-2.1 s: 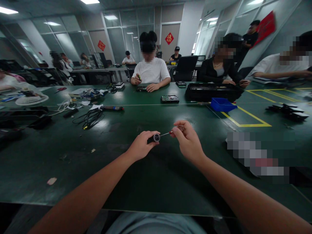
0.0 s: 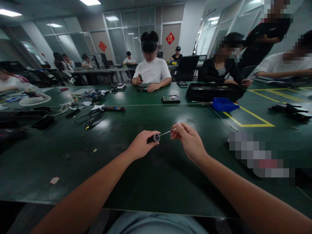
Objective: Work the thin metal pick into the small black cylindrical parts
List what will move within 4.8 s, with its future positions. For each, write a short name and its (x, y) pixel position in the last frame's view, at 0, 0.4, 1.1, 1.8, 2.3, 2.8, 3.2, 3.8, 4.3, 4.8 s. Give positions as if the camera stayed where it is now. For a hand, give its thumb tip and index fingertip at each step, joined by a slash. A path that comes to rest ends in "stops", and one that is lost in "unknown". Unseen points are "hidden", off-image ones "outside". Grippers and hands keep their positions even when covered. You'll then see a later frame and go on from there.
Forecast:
right hand: (176, 124)/(173, 128) (178, 122)/(176, 127) (171, 131)/(169, 130) (172, 129)/(168, 133) (173, 128)/(169, 129) (173, 128)/(170, 130) (178, 121)/(174, 129) (173, 127)/(172, 130) stops

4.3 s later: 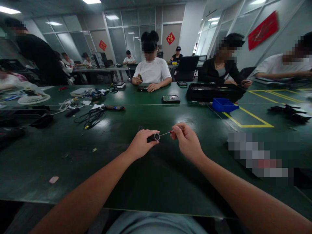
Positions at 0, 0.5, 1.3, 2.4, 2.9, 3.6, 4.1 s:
right hand: (174, 126)/(173, 129) (176, 128)/(174, 130) (176, 128)/(173, 130) (171, 134)/(169, 134) stops

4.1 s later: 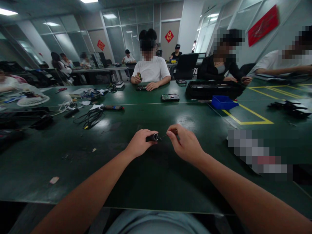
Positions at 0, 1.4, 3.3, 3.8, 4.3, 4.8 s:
thin metal pick with red handle: (166, 135) (168, 133) (175, 130) (175, 130) (176, 130) (169, 129)
black cylindrical part with silver rim: (152, 138) (159, 146) hidden hidden hidden hidden
black cylindrical part with silver rim: hidden hidden hidden hidden (40, 136) (142, 134)
left hand: (156, 142)/(159, 133) (165, 149)/(163, 146) unknown
right hand: (168, 133)/(168, 133) (170, 129)/(169, 129) (168, 130)/(168, 132) (168, 129)/(168, 132) (168, 129)/(168, 131) (173, 126)/(170, 127)

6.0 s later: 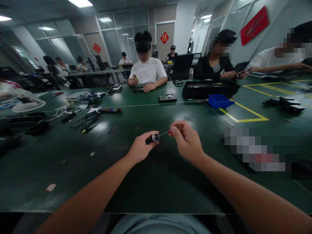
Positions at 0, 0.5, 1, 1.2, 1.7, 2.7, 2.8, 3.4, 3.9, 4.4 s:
right hand: (172, 128)/(170, 128) (165, 133)/(171, 135) (169, 135)/(166, 135) (168, 134)/(165, 135) (169, 131)/(164, 128) (174, 123)/(171, 126) (171, 124)/(170, 128) (168, 133)/(166, 135) (169, 130)/(165, 132) (167, 130)/(164, 136)

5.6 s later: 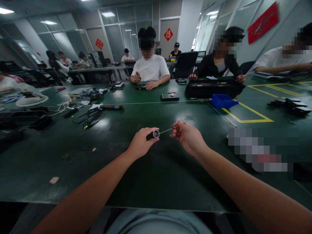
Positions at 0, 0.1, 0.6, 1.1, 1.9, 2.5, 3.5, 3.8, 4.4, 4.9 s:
right hand: (177, 119)/(174, 125) (178, 119)/(175, 124) (174, 124)/(172, 127) (173, 125)/(171, 128) (171, 129)/(170, 132) (174, 127)/(172, 126) (177, 121)/(174, 124) (172, 124)/(174, 131) (172, 126)/(169, 132) (172, 127)/(168, 130)

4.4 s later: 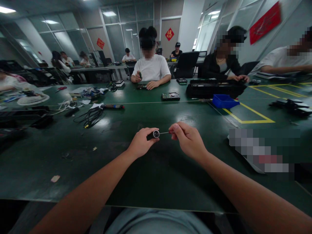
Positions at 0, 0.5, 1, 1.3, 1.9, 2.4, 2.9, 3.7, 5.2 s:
right hand: (173, 126)/(169, 131) (173, 127)/(168, 130) (173, 127)/(168, 126) (171, 128)/(169, 126) (176, 121)/(173, 125) (176, 121)/(174, 126) stops

